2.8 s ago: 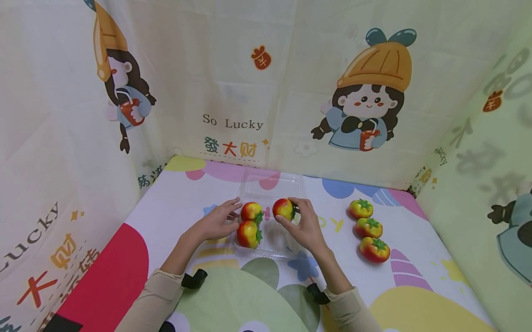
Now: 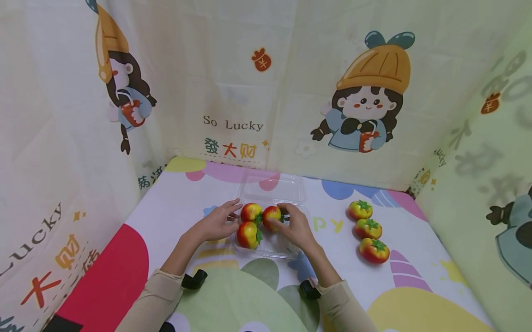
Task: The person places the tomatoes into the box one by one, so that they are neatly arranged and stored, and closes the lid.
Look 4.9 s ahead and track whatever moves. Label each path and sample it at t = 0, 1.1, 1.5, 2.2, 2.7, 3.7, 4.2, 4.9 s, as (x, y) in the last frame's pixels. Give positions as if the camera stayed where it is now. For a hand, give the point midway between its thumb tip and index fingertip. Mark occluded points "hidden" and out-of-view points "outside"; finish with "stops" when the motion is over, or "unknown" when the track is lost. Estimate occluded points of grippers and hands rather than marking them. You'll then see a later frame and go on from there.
right hand: (273, 216) (282, 215) (288, 217) (308, 221) (318, 225) (343, 229) (354, 232) (367, 239)

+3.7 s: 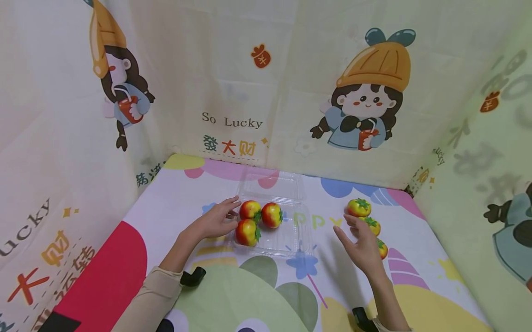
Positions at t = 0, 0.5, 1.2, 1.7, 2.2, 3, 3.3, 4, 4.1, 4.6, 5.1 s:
red and yellow tomato: (378, 248) (378, 248) (378, 248) (372, 246) (375, 248) (376, 248) (373, 245) (360, 237) (358, 237) (350, 234) (341, 230)
right hand: (342, 226) (352, 229) (366, 237) (370, 244) (374, 248) (376, 248) (372, 246) (361, 238) (358, 237) (350, 234) (340, 230)

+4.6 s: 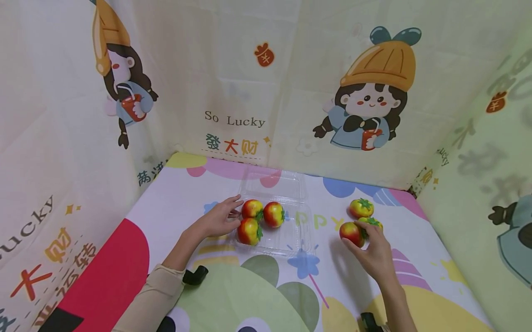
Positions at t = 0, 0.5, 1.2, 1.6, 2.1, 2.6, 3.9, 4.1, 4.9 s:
red and yellow tomato: (352, 234) (344, 231) (333, 229) (326, 228) (318, 226) (310, 225) (286, 233) (284, 233) (276, 233)
right hand: (352, 234) (342, 230) (332, 229) (325, 229) (316, 227) (308, 226) (282, 233) (280, 234) (273, 234)

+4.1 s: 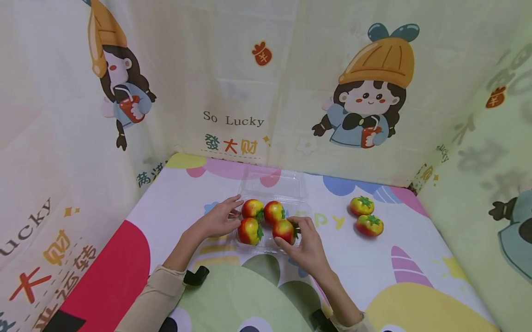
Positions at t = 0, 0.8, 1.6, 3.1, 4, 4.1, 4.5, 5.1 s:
red and yellow tomato: (284, 232) (276, 233) stops
right hand: (281, 233) (274, 233) (269, 233) (289, 228) (308, 223) (310, 223) (320, 221) (334, 217)

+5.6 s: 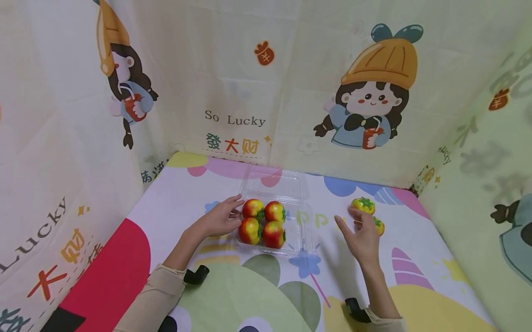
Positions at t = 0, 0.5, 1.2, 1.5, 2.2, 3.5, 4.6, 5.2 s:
red and yellow tomato: (375, 227) (375, 227) (375, 227) (369, 225) (369, 225) (373, 225) (368, 224) (362, 221)
right hand: (345, 218) (356, 219) (367, 221) (369, 220) (370, 221) (373, 228) (369, 227) (365, 223)

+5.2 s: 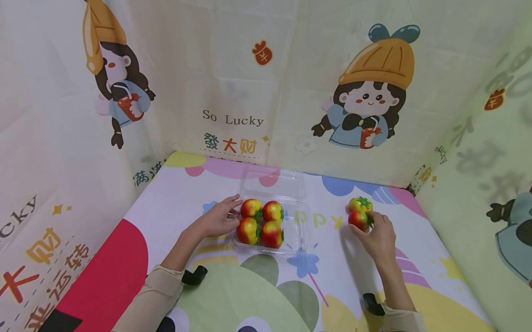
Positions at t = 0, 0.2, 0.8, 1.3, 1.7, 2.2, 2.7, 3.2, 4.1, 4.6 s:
red and yellow tomato: (360, 220) (358, 219) (352, 217) (345, 216) (338, 214) (333, 213) (323, 211) (314, 209) (302, 210) (297, 213)
right hand: (363, 222) (361, 221) (355, 218) (347, 216) (341, 215) (333, 214) (323, 212) (314, 211) (301, 212) (295, 214)

